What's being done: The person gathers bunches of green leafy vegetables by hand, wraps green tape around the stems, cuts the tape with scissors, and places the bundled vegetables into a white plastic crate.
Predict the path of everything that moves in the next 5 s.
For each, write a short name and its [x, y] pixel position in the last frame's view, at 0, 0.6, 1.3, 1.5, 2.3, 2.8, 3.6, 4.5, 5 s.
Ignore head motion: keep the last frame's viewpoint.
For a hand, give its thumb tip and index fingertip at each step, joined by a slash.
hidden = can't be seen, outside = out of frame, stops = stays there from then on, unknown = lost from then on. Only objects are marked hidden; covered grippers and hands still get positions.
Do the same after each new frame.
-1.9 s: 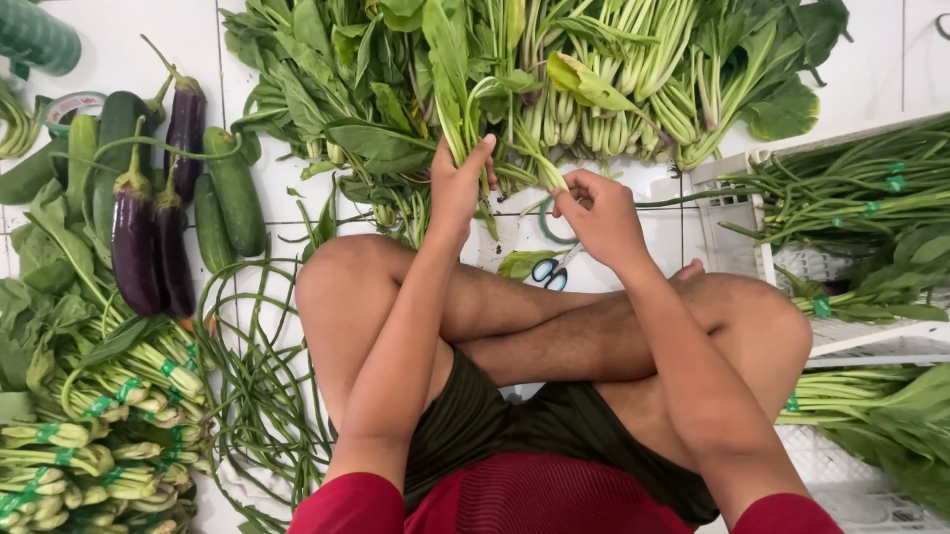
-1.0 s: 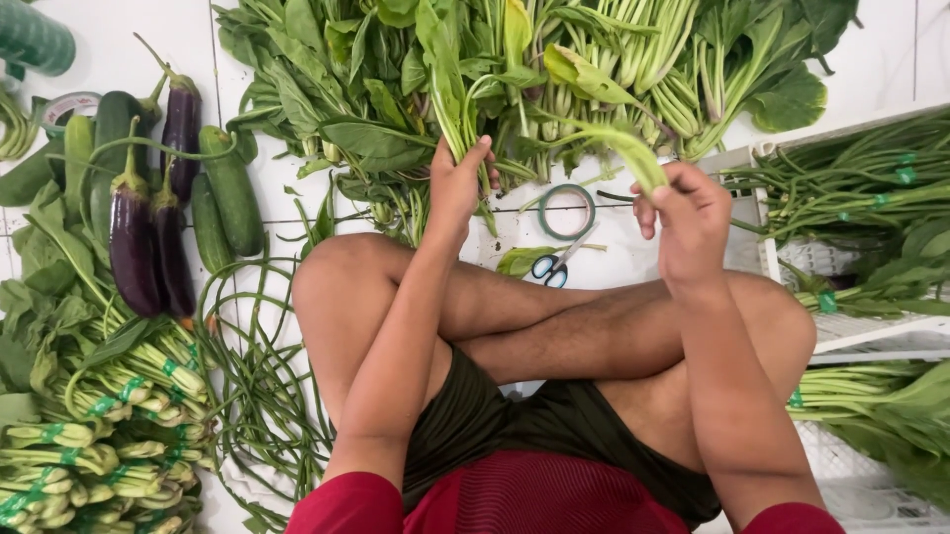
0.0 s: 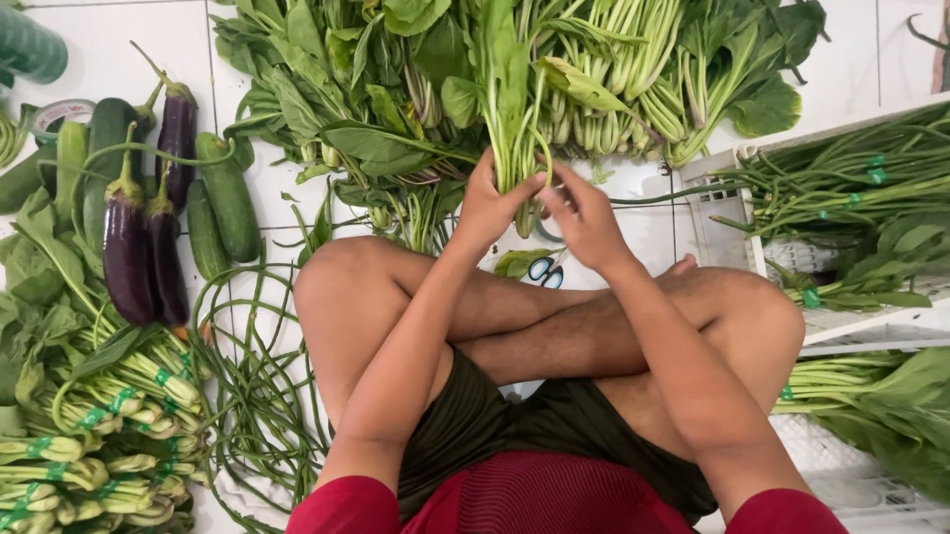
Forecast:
bunch of leafy greens: [511, 116] [542, 120] [534, 127] [548, 129] [557, 125] [549, 134] [557, 156] [571, 147] [577, 146]
left hand: [539, 178]/[520, 154] [565, 181]/[545, 171] [527, 191]/[535, 169] [530, 187]/[543, 178] [555, 196]/[553, 164] [547, 194]/[544, 185] [558, 225]/[553, 200] [527, 221]/[529, 185] [569, 226]/[542, 203]
right hand: [539, 187]/[537, 155] [547, 167]/[543, 154] [584, 158]/[589, 137] [568, 166]/[588, 132] [556, 177]/[570, 149] [560, 174]/[585, 123] [551, 156]/[579, 113] [543, 165]/[578, 118] [552, 169]/[587, 128]

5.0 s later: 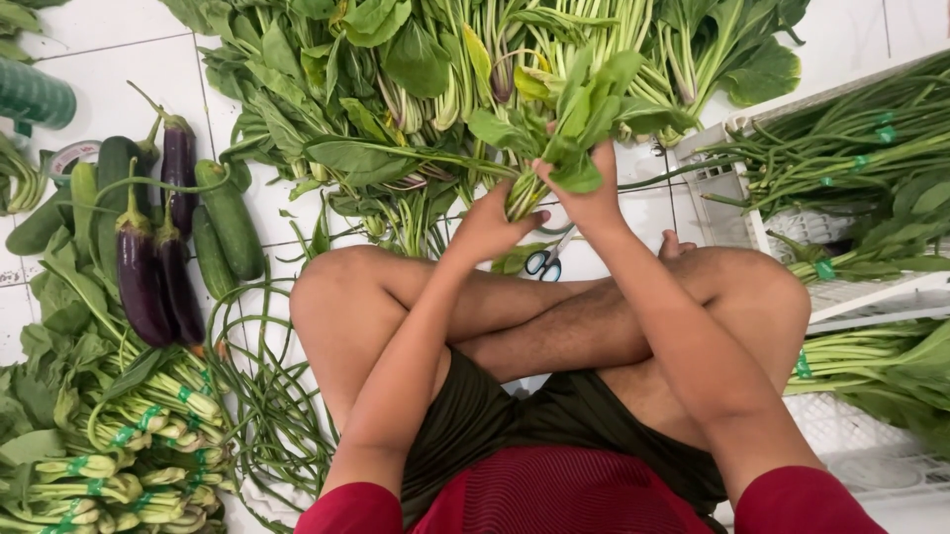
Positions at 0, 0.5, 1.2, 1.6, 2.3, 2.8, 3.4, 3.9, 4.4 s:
bunch of leafy greens: [557, 136] [553, 148] [468, 121] [454, 112] [480, 123] [469, 119] [474, 120] [482, 123] [467, 126]
green tape roll: [552, 214] [552, 214] [552, 208] [533, 208] [530, 176] [515, 155] [519, 154] [524, 160] [532, 188]
left hand: [554, 218]/[529, 198] [549, 225]/[550, 220] [477, 172]/[484, 165] [484, 189]/[485, 160] [517, 206]/[500, 190] [519, 191]/[499, 180] [523, 188]/[502, 179] [524, 191]/[506, 188] [508, 184]/[489, 173]
right hand: [535, 163]/[566, 117] [531, 167]/[543, 133] [546, 238]/[548, 225] [545, 219]/[539, 210] [557, 169]/[546, 143] [532, 166]/[535, 155] [539, 161]/[536, 163] [536, 169]/[536, 171] [556, 158]/[552, 157]

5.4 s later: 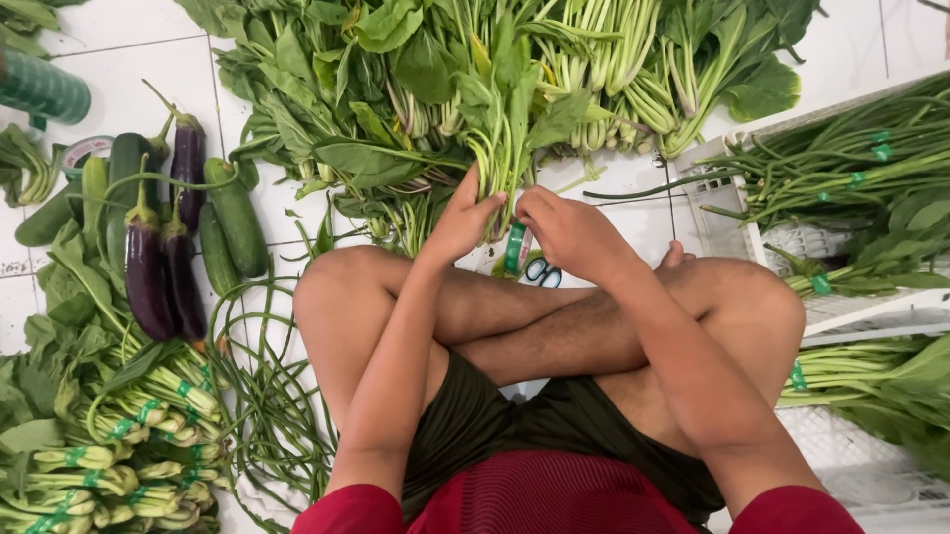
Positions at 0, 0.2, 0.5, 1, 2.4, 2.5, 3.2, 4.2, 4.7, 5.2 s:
bunch of leafy greens: [505, 136] [510, 135] [509, 143] [509, 162] [503, 178] [503, 179] [498, 170] [526, 169] [529, 168] [501, 155]
green tape roll: [517, 248] [524, 250] [515, 260] [515, 271] [512, 274] [512, 274] [510, 278] [519, 280] [523, 280] [525, 242]
left hand: [504, 192]/[490, 148] [505, 199]/[501, 160] [487, 182]/[490, 157] [468, 205]/[477, 197] [528, 253]/[490, 206] [532, 266]/[485, 207] [488, 249]/[483, 192] [499, 257]/[502, 213] [500, 250]/[502, 207] [485, 212]/[493, 187]
right hand: [520, 222]/[528, 221] [517, 223]/[523, 222] [511, 233]/[518, 230] [511, 245]/[506, 238] [511, 245]/[513, 245] [511, 244]/[514, 244] [505, 255]/[505, 252] [500, 248]/[504, 245] [498, 245]/[516, 233] [520, 268]/[533, 246]

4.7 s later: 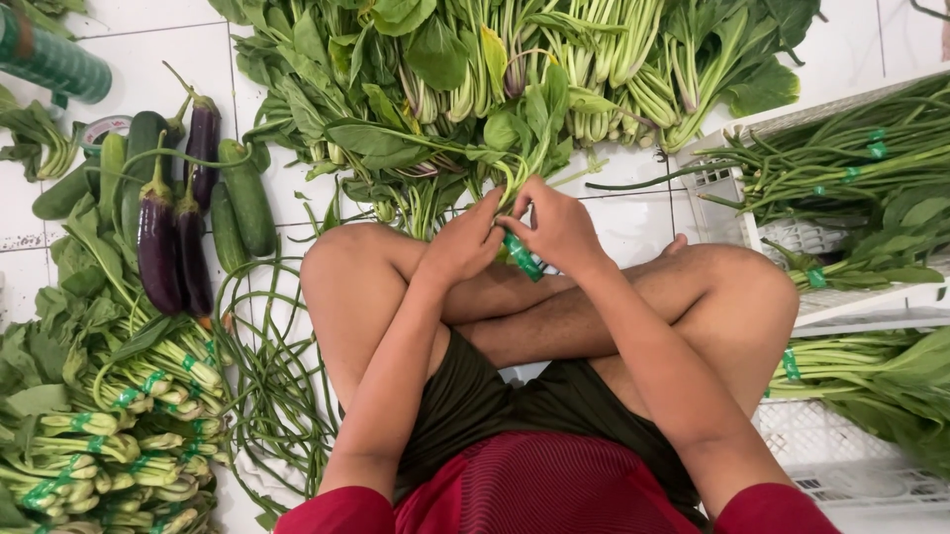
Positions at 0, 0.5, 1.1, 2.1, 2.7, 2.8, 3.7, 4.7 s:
bunch of leafy greens: [531, 148] [506, 138] [499, 135] [492, 131] [493, 130] [494, 129] [503, 142] [516, 131]
green tape roll: [522, 257] [525, 216] [539, 209] [536, 204] [521, 207] [515, 210] [534, 185] [505, 191]
left hand: [501, 227]/[504, 187] [488, 194]/[496, 170] [485, 182]/[497, 165] [484, 179]/[491, 152] [478, 189]/[472, 160] [487, 191]/[476, 163] [476, 185]/[506, 156] [512, 198]/[492, 155]
right hand: [499, 222]/[517, 211] [519, 240]/[533, 221] [526, 211]/[550, 225] [538, 202]/[543, 185] [520, 210]/[511, 202] [510, 214]/[503, 203] [510, 207]/[523, 192] [525, 204]/[526, 194]

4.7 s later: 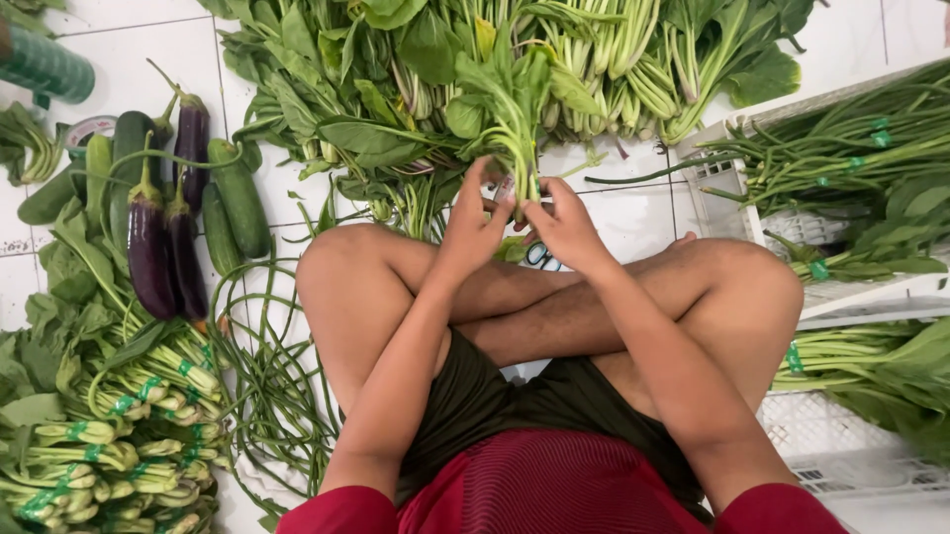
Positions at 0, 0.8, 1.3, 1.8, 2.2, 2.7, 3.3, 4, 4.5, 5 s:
bunch of leafy greens: [512, 126] [496, 131] [500, 130] [496, 135] [498, 135] [482, 135] [462, 134] [468, 131] [467, 135] [478, 155]
green tape roll: [502, 188] [497, 202] [497, 206] [497, 211] [517, 213] [522, 212] [532, 208] [521, 227] [534, 207] [540, 192]
left hand: [509, 195]/[488, 152] [512, 211]/[503, 201] [510, 215]/[501, 205] [513, 213]/[503, 199] [469, 173]/[493, 199] [512, 183]/[506, 183] [517, 176]/[511, 157] [495, 184]/[504, 175] [495, 198]/[507, 190] [516, 193]/[516, 196]
right hand: [522, 201]/[523, 190] [520, 203]/[525, 192] [524, 199]/[526, 198] [521, 223]/[533, 166] [534, 204]/[539, 193] [540, 203]/[538, 201] [536, 179]/[530, 192] [528, 200]/[536, 202] [545, 179]/[547, 185] [546, 169]/[549, 188]

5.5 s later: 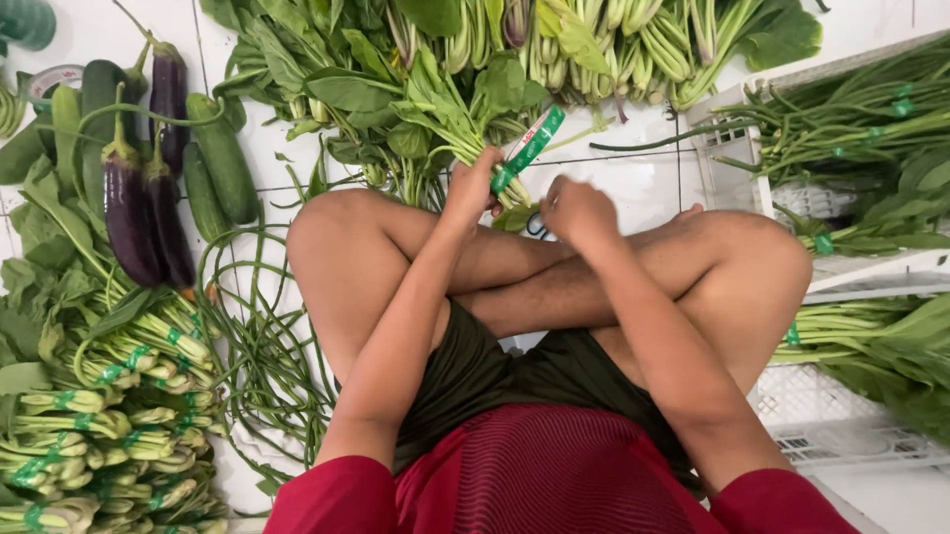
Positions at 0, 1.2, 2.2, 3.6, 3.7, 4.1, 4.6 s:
bunch of leafy greens: [457, 126] [433, 110] [433, 109] [426, 113] [428, 114] [454, 108] [452, 104]
green tape roll: [533, 141] [510, 100] [496, 115] [590, 167] stops
scissors with blue-black handles: [542, 224] [560, 193] [524, 205] [519, 188] [534, 179] [554, 168] [521, 198]
left hand: [501, 154]/[496, 168] [463, 116]/[473, 135] [465, 124]/[481, 118] [436, 115]/[473, 112] [437, 115]/[474, 113] [477, 126]/[495, 118] [496, 130]/[504, 113]
right hand: [543, 203]/[553, 202] [571, 220]/[561, 197] [525, 223]/[520, 225] [519, 215]/[518, 182] [535, 207]/[544, 183] [556, 190]/[555, 191] [523, 177]/[525, 164]

